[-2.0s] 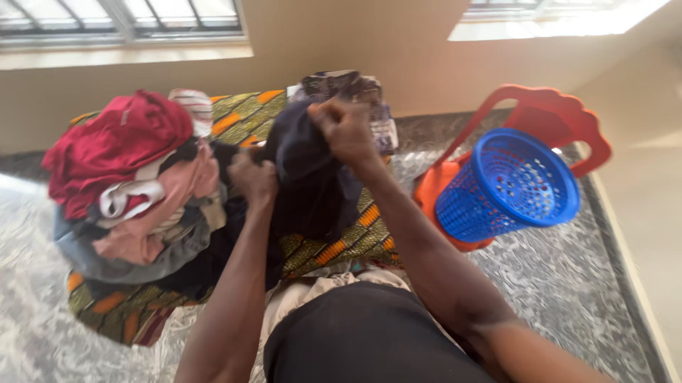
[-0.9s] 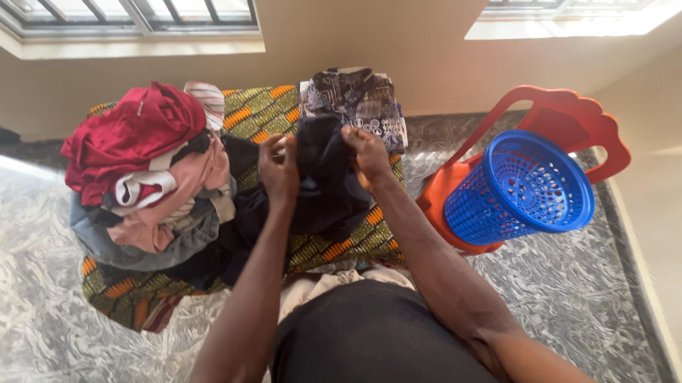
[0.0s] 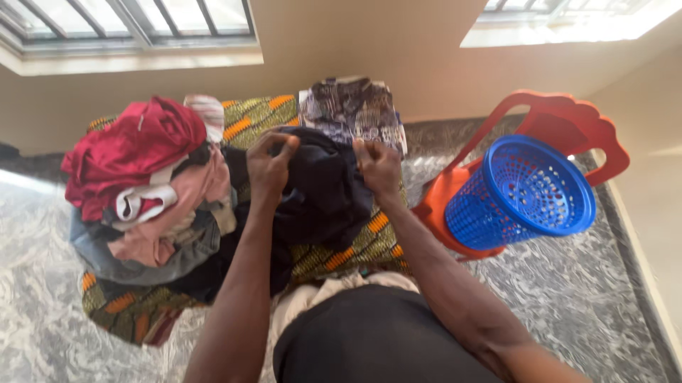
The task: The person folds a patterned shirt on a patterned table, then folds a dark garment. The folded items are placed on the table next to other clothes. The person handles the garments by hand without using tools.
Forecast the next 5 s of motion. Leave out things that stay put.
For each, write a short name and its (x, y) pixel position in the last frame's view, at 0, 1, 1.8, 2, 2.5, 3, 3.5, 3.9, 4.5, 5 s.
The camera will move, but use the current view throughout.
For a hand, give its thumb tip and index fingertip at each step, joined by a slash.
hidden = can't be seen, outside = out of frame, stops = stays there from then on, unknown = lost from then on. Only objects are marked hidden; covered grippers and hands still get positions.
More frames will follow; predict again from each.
dark navy garment: (318, 191) (306, 197) (310, 201) (310, 199) (318, 206) (332, 200) (328, 202) (333, 200) (327, 194) (317, 203)
left hand: (299, 135)/(292, 136) (288, 163)/(305, 161) (302, 158)/(300, 156) (280, 158)/(286, 153) (318, 156)/(319, 155) (313, 155)/(327, 154) (286, 164)/(292, 163) (303, 149)/(296, 156) (305, 150)/(299, 149) (317, 150)/(315, 159)
right hand: (355, 139)/(354, 152) (306, 156)/(304, 156) (318, 165)/(316, 174) (346, 150)/(334, 156) (330, 166)/(336, 163) (346, 170)/(347, 170) (341, 166)/(349, 167) (353, 152)/(355, 153) (362, 138)/(360, 138) (325, 166)/(334, 162)

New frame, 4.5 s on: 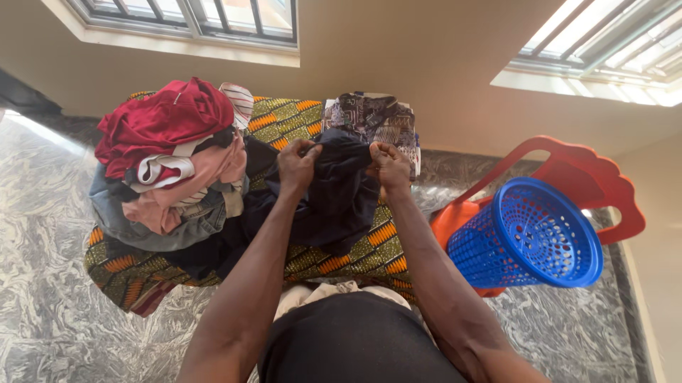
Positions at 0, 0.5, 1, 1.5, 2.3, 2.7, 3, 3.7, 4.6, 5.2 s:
left hand: (317, 148)/(311, 147) (328, 150)/(325, 158) (319, 161)/(323, 161) (295, 150)/(289, 152) (351, 169)/(345, 167) (311, 139)/(319, 149) (312, 132)/(324, 139) (303, 131)/(293, 136) (318, 124)/(310, 141) (316, 167)/(313, 163)
right hand: (372, 146)/(371, 145) (333, 166)/(342, 165) (324, 176)/(332, 174) (343, 156)/(345, 160) (373, 134)/(363, 145) (359, 135)/(369, 145) (333, 159)/(346, 161) (341, 164)/(346, 168) (343, 164)/(351, 166) (356, 153)/(356, 154)

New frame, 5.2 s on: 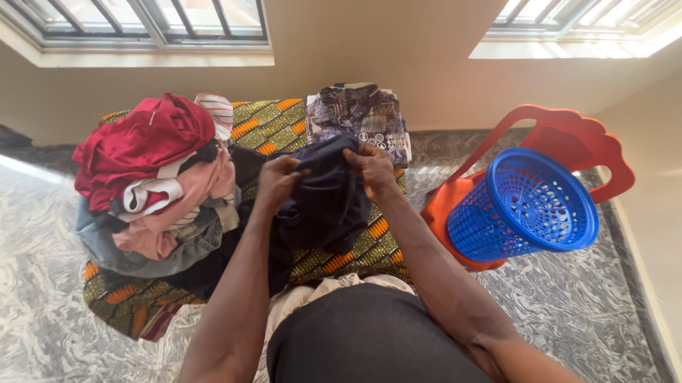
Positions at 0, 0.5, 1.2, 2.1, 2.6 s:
dark navy garment: (320, 198) (314, 200) (307, 199) (312, 201) (306, 200)
left hand: (305, 170)/(301, 166) (315, 180)/(310, 172) (301, 151)/(307, 152) (280, 148)/(300, 152) (293, 168)/(307, 172)
right hand: (343, 151)/(343, 152) (336, 140)/(346, 161) (317, 161)/(324, 158) (319, 173)/(320, 180) (314, 169)/(313, 170)

